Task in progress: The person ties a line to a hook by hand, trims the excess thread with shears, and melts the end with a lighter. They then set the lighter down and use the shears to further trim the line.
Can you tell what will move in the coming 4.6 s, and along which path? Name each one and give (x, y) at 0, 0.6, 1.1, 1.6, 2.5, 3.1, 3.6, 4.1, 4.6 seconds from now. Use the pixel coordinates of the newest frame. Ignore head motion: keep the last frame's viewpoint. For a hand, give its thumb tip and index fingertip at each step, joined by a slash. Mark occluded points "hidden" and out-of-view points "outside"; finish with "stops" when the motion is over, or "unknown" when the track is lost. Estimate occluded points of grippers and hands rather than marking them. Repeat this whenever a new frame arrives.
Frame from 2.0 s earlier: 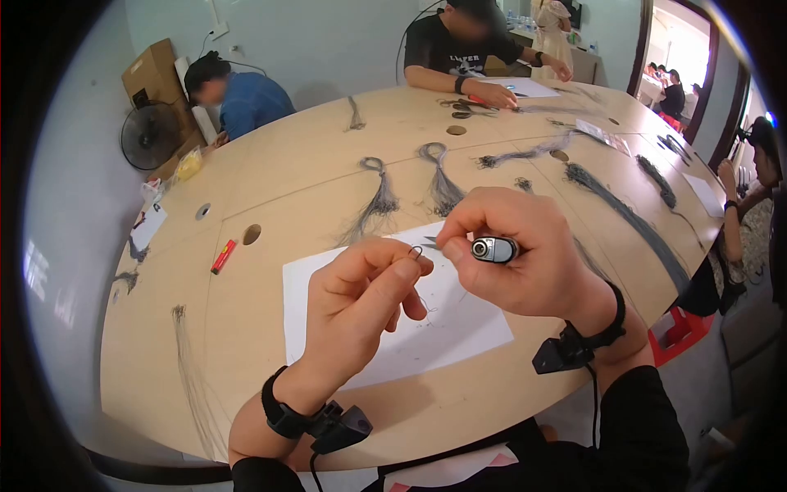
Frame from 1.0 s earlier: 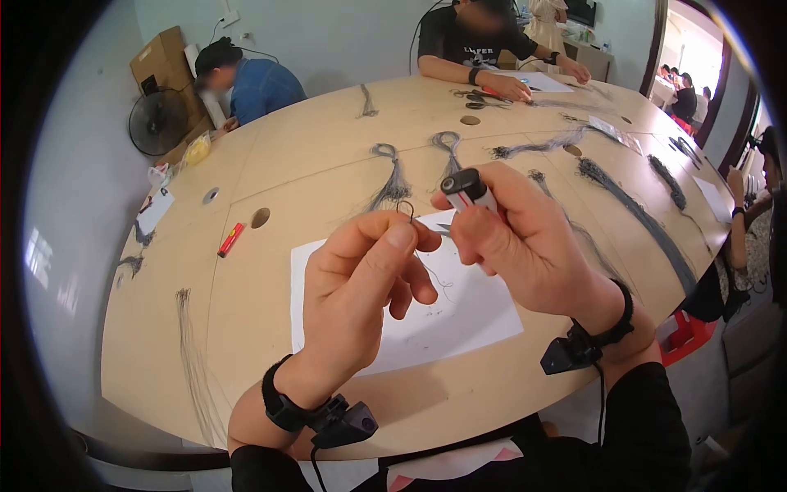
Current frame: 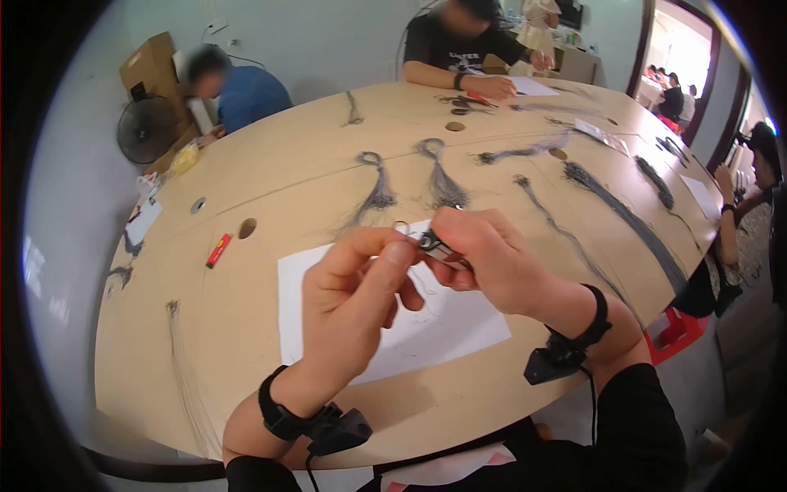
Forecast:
fishing hook with line: (403, 229) (406, 225) (407, 228) (412, 233) (421, 242) (409, 238) (419, 249) (422, 252) (433, 264)
white and red lighter with black top: (444, 251) (444, 247) (444, 248) (442, 248) (463, 248) (476, 300) (464, 306) (492, 289) (511, 246)
right hand: (435, 209)/(441, 266) (445, 204)/(446, 268) (446, 205)/(448, 269) (442, 207)/(447, 271) (442, 255)/(442, 240) (453, 241)/(445, 224) (446, 272)/(444, 248) (459, 249)/(442, 241) (462, 245)/(453, 240)

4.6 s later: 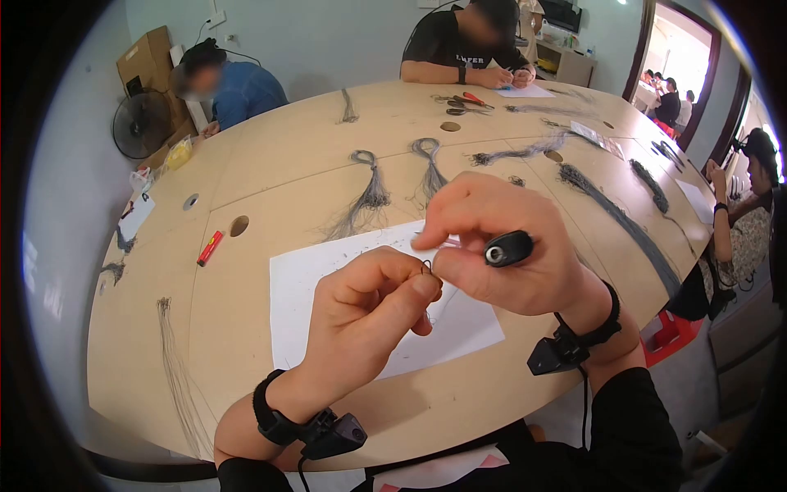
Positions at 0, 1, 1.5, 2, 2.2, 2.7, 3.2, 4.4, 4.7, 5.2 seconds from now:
fishing hook with line: (428, 266) (423, 261) (431, 258) (419, 246) (424, 249) (426, 253) (429, 255) (423, 246) (421, 255) (419, 246)
white and red lighter with black top: (509, 248) (484, 225) (486, 223) (491, 237) (484, 252) (489, 264) (479, 271) (483, 240) (466, 272) (477, 241)
left hand: (423, 284)/(431, 285) (423, 271)/(436, 278) (427, 273)/(431, 260) (414, 264)/(422, 257) (417, 269)/(423, 264) (419, 270)/(427, 272) (416, 268)/(427, 271) (411, 265)/(424, 266) (417, 273)/(421, 270) (407, 264)/(416, 261)
right hand: (458, 247)/(449, 241) (435, 251)/(436, 257) (437, 239)/(439, 244) (448, 245)/(435, 237) (451, 255)/(448, 245) (455, 259)/(437, 251) (457, 257)/(456, 249) (442, 253)/(436, 248) (439, 268)/(447, 252) (441, 255)/(438, 246)

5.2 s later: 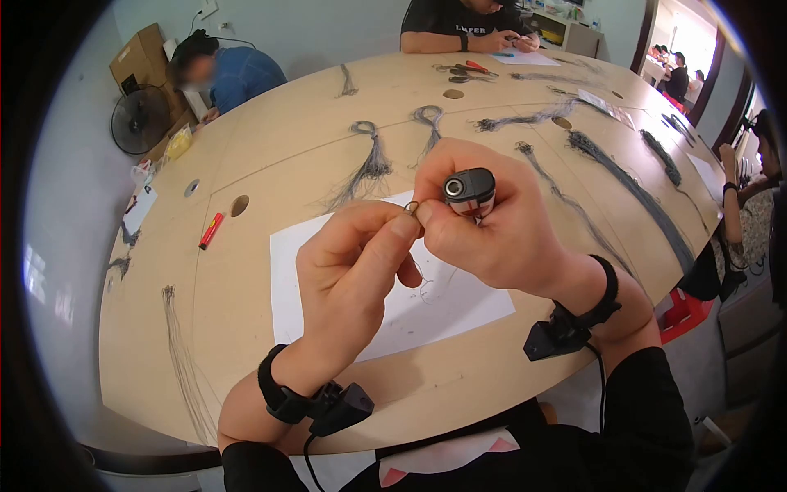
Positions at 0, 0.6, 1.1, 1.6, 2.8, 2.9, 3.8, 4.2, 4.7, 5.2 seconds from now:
fishing hook with line: (412, 208) (378, 193) (343, 168) (360, 192) (404, 204) (387, 195) (407, 217) (401, 208) (380, 202) (359, 196)
white and red lighter with black top: (471, 193) (447, 163) (514, 196) (529, 193) stops
pink-handled thread shears: hidden (449, 216) (449, 216) (426, 213) (363, 192) (338, 191) (306, 255) (453, 221) (498, 227) (473, 244)
left hand: (399, 228)/(410, 226) (360, 200)/(375, 195) (338, 190)/(355, 187) (338, 200)/(358, 192) (387, 223)/(401, 217) (377, 220)/(392, 211) (393, 236)/(413, 228) (397, 231)/(400, 221) (394, 229)/(397, 223) (356, 214)/(364, 208)
right hand: (437, 217)/(432, 207) (446, 184)/(458, 174) (515, 203)/(526, 196) (451, 216)/(456, 208) (420, 214)/(423, 198) (426, 210)/(427, 190) (426, 233)/(424, 203) (425, 225)/(428, 204) (431, 240)/(440, 210) (418, 245)/(421, 223)

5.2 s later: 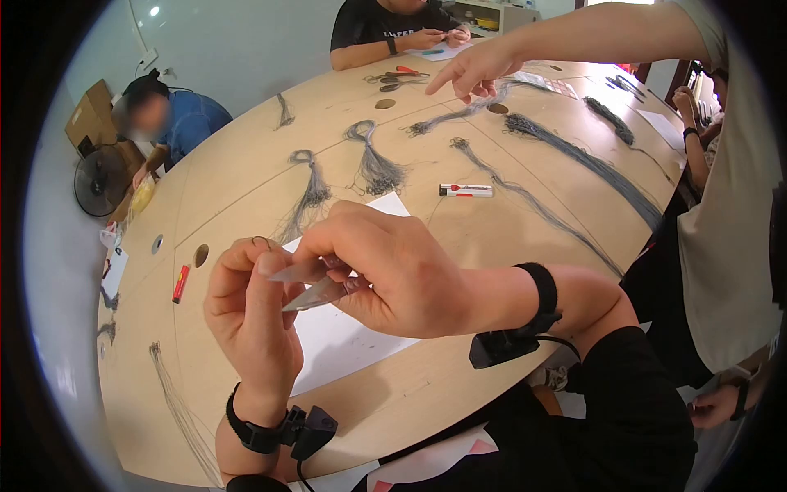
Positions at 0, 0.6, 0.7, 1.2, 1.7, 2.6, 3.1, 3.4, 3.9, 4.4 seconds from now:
fishing hook with line: (262, 244) (251, 249) (252, 249) (250, 250) (227, 258) (207, 257) (232, 270) (241, 262) (256, 249) (271, 236)
pink-handled thread shears: (322, 280) (326, 368) (326, 373) (329, 387) (390, 144) (329, 296) (313, 277) (317, 273) (333, 217) (329, 221)
left hand: (262, 260)/(270, 253) (257, 258)/(263, 259) (256, 260)/(262, 260) (252, 259)/(259, 262) (228, 271)/(234, 267) (217, 263)/(231, 264) (241, 275)/(240, 268) (270, 287)/(263, 270) (263, 254)/(263, 250) (272, 254)/(271, 245)
right hand: (323, 277)/(313, 259) (328, 349)/(322, 338) (329, 356)/(325, 344) (331, 362)/(323, 357) (379, 149)/(395, 154) (337, 310)/(325, 303) (281, 299)/(276, 234) (291, 286)/(293, 250) (291, 234)/(280, 223) (285, 244)/(290, 235)

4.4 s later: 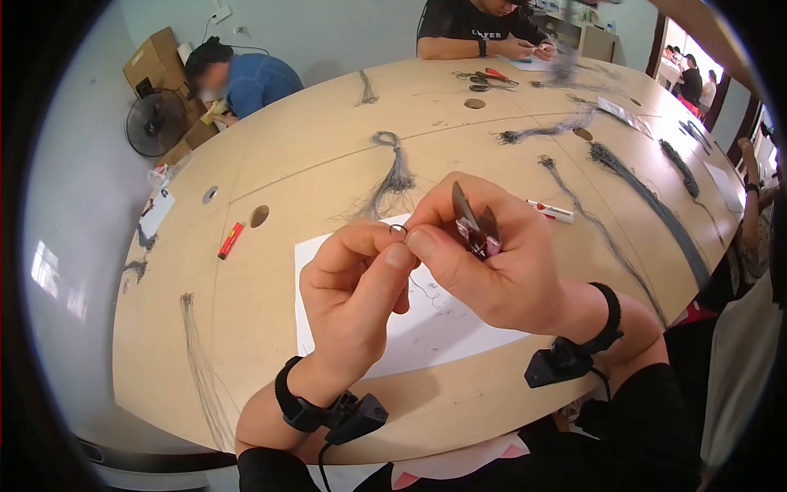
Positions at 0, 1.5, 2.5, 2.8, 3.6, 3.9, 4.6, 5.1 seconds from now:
fishing hook with line: (400, 230) (389, 242) (389, 255) (402, 247) (387, 241) stops
pink-handled thread shears: (476, 230) (422, 248) (444, 238) (469, 249) (428, 249) stops
left hand: (394, 249)/(395, 238) (372, 265)/(390, 256) (383, 267)/(395, 261) (401, 264)/(404, 255) (369, 263)/(384, 268) (376, 261)/(390, 257) (375, 254)/(391, 235) (376, 256)/(393, 232)
right hand: (422, 244)/(424, 234) (405, 291)/(414, 219) (415, 292)/(426, 225) (435, 278)/(425, 235) (413, 290)/(416, 232) (414, 287)/(415, 228) unknown

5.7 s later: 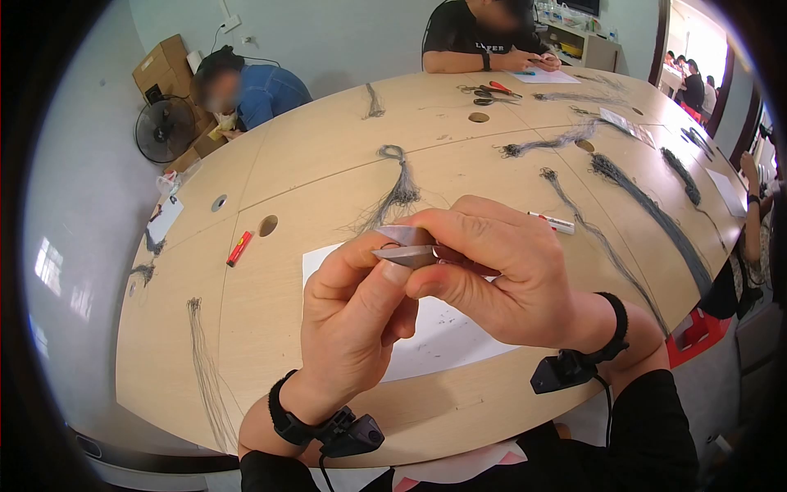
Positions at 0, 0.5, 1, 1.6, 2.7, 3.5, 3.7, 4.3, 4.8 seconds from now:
fishing hook with line: (391, 246) (388, 248) (383, 251) (422, 261) (425, 261) (441, 270) (439, 269) (438, 264) (428, 262)
pink-handled thread shears: (430, 248) (431, 249) (429, 250) (475, 256) (506, 275) (486, 239) (480, 242) (481, 235) (476, 249)
left hand: (382, 259)/(403, 238) (384, 259)/(401, 234) (384, 254)/(403, 244) (421, 277)/(427, 268) (421, 280)/(430, 274) (441, 287)/(447, 278) (439, 284)/(440, 274) (436, 280)/(439, 273) (431, 277)/(439, 274)
right hand: (418, 286)/(415, 232) (415, 285)/(414, 234) (421, 286)/(420, 234) (447, 282)/(441, 245) (470, 260)/(459, 233) (455, 253)/(454, 195) (452, 255)/(452, 196) (453, 248)/(456, 193) (451, 250)/(456, 200)

